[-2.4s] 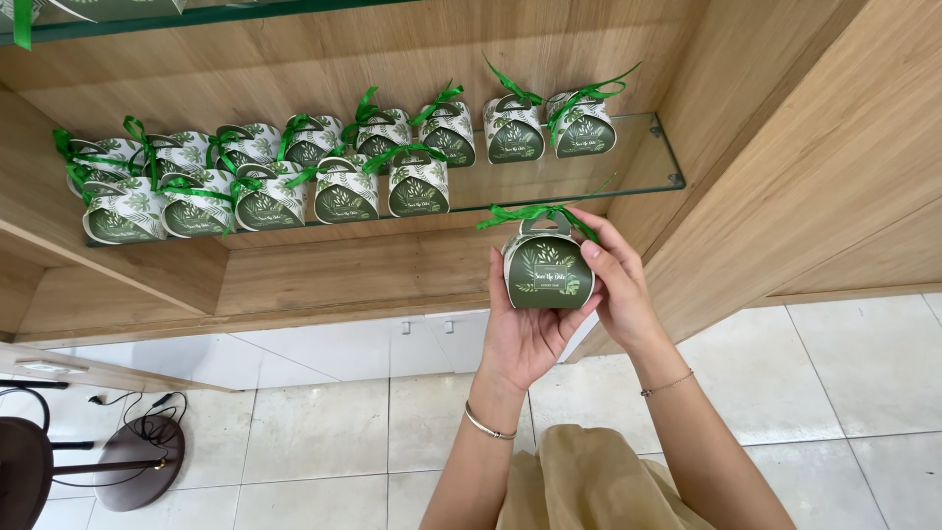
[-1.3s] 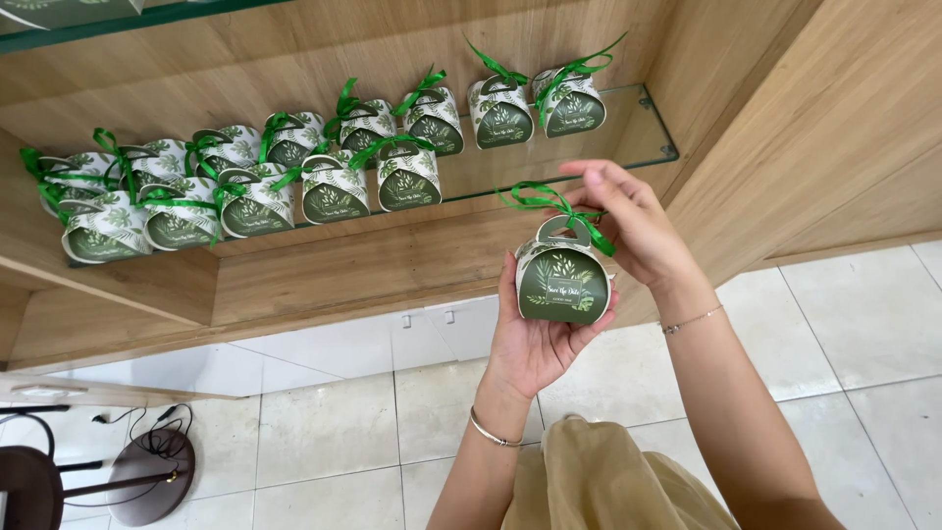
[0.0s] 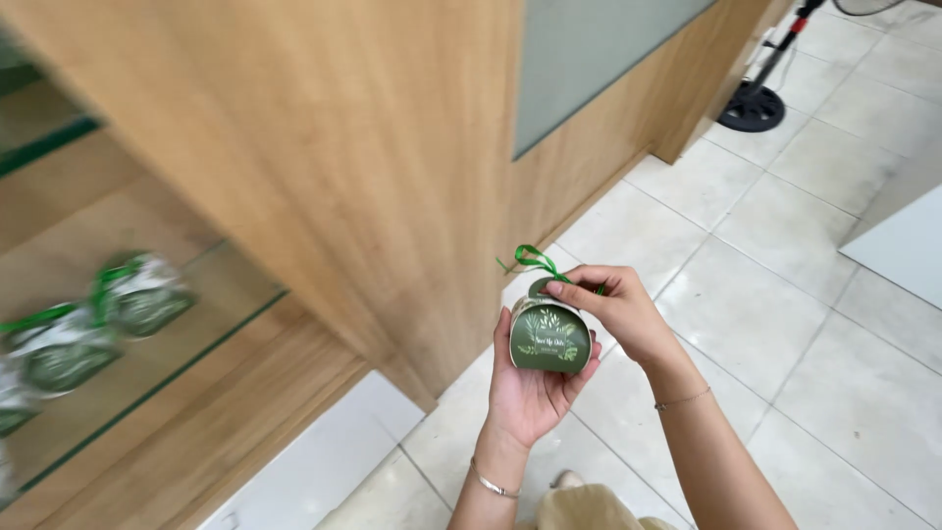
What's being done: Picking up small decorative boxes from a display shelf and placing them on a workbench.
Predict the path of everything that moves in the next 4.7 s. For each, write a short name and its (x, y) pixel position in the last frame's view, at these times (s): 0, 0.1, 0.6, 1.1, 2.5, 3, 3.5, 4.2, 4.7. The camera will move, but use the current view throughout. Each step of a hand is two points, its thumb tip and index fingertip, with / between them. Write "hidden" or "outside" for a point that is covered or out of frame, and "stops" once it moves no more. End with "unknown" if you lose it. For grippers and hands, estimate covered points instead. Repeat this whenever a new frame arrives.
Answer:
green leaf-print gift box with ribbon: (549, 331) (580, 322) (692, 299) (766, 254) (932, 90) outside outside outside outside
left hand: (498, 310)/(575, 315) (542, 293)/(620, 303) (713, 226)/(767, 249) (807, 102)/(819, 118) outside outside outside outside outside
right hand: (557, 289)/(547, 292) (601, 270)/(592, 276) (778, 207)/(760, 211) (866, 113)/(849, 120) outside outside outside outside outside

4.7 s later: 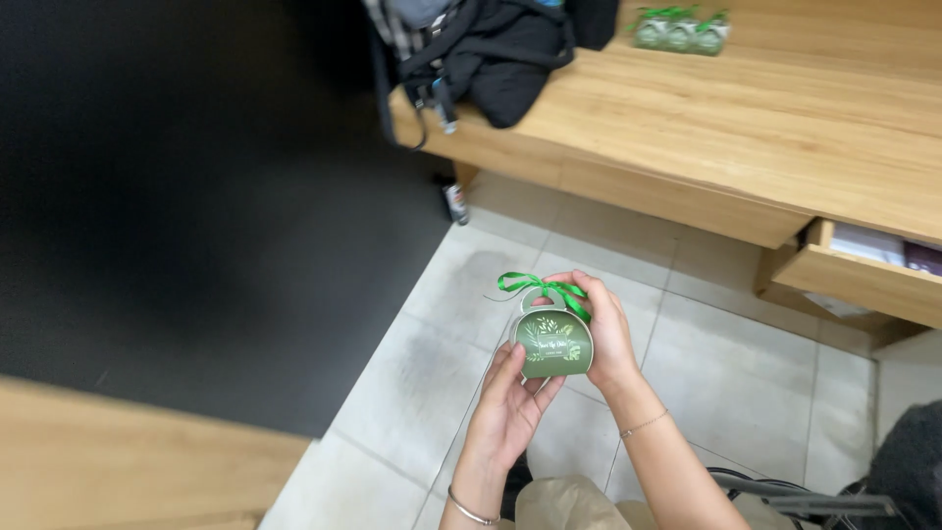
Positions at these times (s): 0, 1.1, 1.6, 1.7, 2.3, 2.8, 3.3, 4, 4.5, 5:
green leaf-print gift box with ribbon: (553, 337) (705, 209) (732, 177) (740, 163) (711, 155) (679, 150) (658, 147) (658, 147) hidden hidden
left hand: (515, 348)/(527, 340) (714, 108)/(713, 102) (733, 68)/(734, 60) (738, 62)/(737, 58) (705, 68)/(710, 77) (660, 87)/(663, 94) (651, 86)/(653, 92) (571, 169)/(570, 169) (432, 265)/(425, 265) (334, 390)/(325, 419)
right hand: (581, 274)/(548, 282) (761, 67)/(758, 65) (774, 52)/(779, 33) (775, 54)/(787, 29) (739, 87)/(757, 61) (701, 90)/(715, 80) (685, 67)/(706, 48) (600, 194)/(593, 190) (456, 232)/(449, 235) (284, 331)/(283, 345)

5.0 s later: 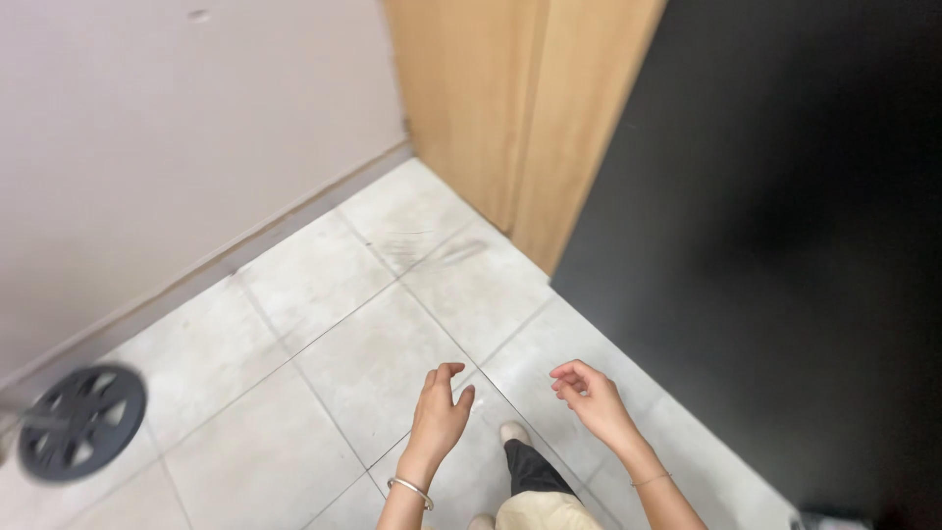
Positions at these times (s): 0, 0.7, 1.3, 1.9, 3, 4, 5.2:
left hand: (470, 387)/(459, 368) (404, 376)/(381, 360) (209, 378)/(184, 377) outside outside outside outside
right hand: (562, 385)/(552, 377) (455, 326)/(447, 327) (240, 332)/(232, 337) outside outside outside outside

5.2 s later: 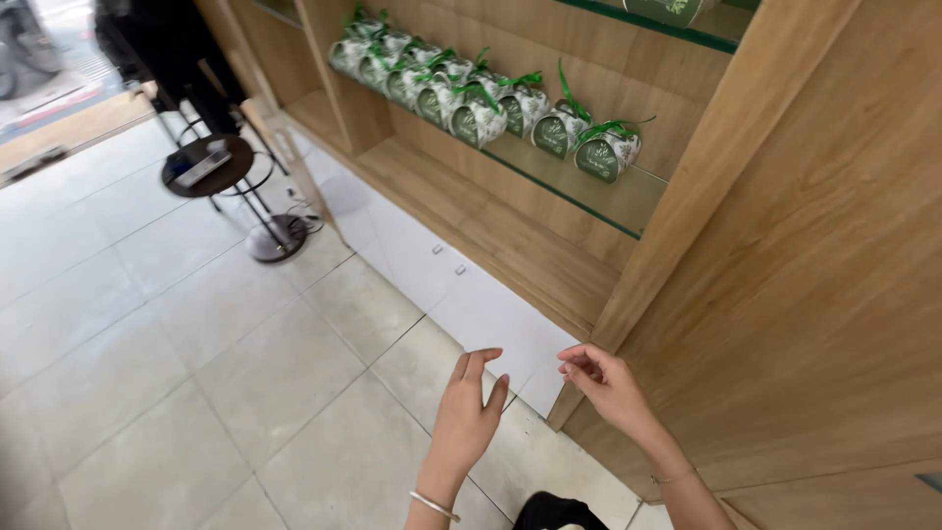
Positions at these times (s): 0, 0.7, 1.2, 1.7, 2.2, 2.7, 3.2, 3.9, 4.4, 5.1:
green leaf-print gift box with ribbon: (605, 152) (610, 149) (617, 158) (577, 175) (571, 197) (525, 174) (525, 203) (542, 219) (558, 252) (718, 492)
left hand: (507, 380)/(497, 356) (607, 131)/(612, 108) (626, 138)/(619, 126) (596, 127)/(585, 136) (479, 181)/(495, 156) (470, 182)/(509, 140) (508, 208)/(538, 192) (514, 189)/(549, 211) (530, 255)/(575, 217) (726, 444)/(754, 523)
right hand: (570, 371)/(562, 364) (577, 259)/(572, 252) (605, 247)/(606, 235) (579, 185)/(581, 171) (559, 217)/(564, 203) (490, 221)/(558, 199) (447, 243)/(507, 211) (528, 239)/(615, 223) (538, 286)/(609, 280) outside

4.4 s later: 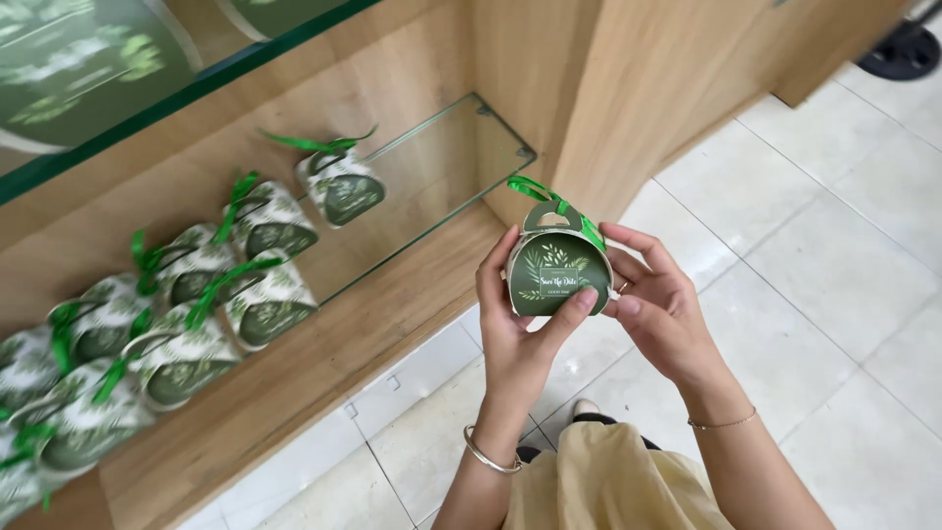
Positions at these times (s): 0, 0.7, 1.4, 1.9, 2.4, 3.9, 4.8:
green leaf-print gift box with ribbon: (558, 265) (782, 221) outside outside outside outside outside
left hand: (586, 295)/(514, 230) (742, 200)/(823, 207) outside outside outside outside outside
right hand: (617, 300)/(603, 227) (877, 239)/(818, 199) outside outside outside outside outside

